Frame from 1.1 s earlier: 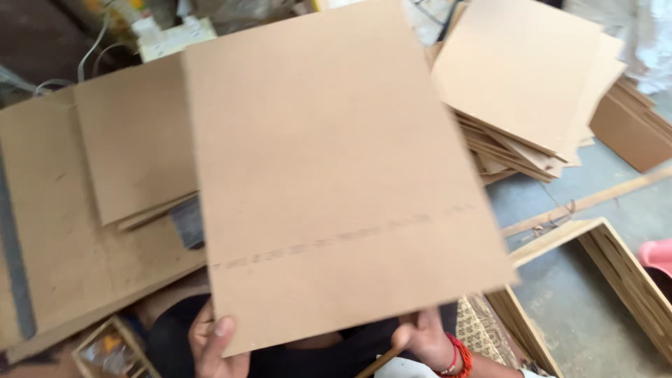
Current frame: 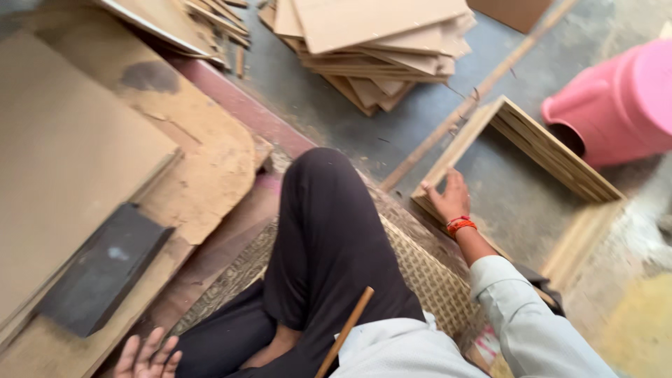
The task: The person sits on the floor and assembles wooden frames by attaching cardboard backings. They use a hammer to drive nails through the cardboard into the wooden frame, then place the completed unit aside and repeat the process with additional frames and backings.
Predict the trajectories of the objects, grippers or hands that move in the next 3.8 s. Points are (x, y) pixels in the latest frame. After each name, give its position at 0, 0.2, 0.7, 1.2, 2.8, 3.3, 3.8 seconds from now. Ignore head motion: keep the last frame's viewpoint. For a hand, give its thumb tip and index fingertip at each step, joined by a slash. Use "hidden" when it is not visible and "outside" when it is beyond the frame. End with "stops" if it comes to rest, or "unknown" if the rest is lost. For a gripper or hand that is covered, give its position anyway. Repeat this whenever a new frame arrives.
thin rectangular wooden frame: (520, 191) (516, 197) outside outside hidden hidden outside
left hand: (129, 360)/(131, 323) (130, 360)/(128, 322) (110, 359)/(98, 331) outside unknown
right hand: (422, 182)/(446, 164) (431, 206)/(439, 196) (455, 87)/(455, 79) outside unknown

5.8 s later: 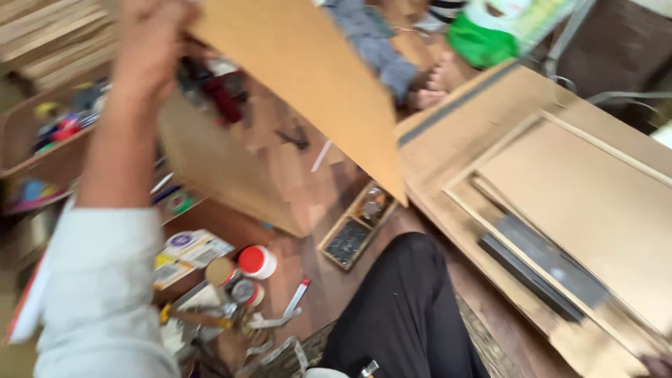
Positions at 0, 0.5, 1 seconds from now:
tan cardboard backing sheet: (304, 68) (615, 182) (598, 227)
left hand: (199, 11)/(209, 11) (437, 146)/(443, 125) (451, 200)/(460, 180)
right hand: (635, 343)/(649, 329) (669, 348)/(671, 327) (640, 373)/outside

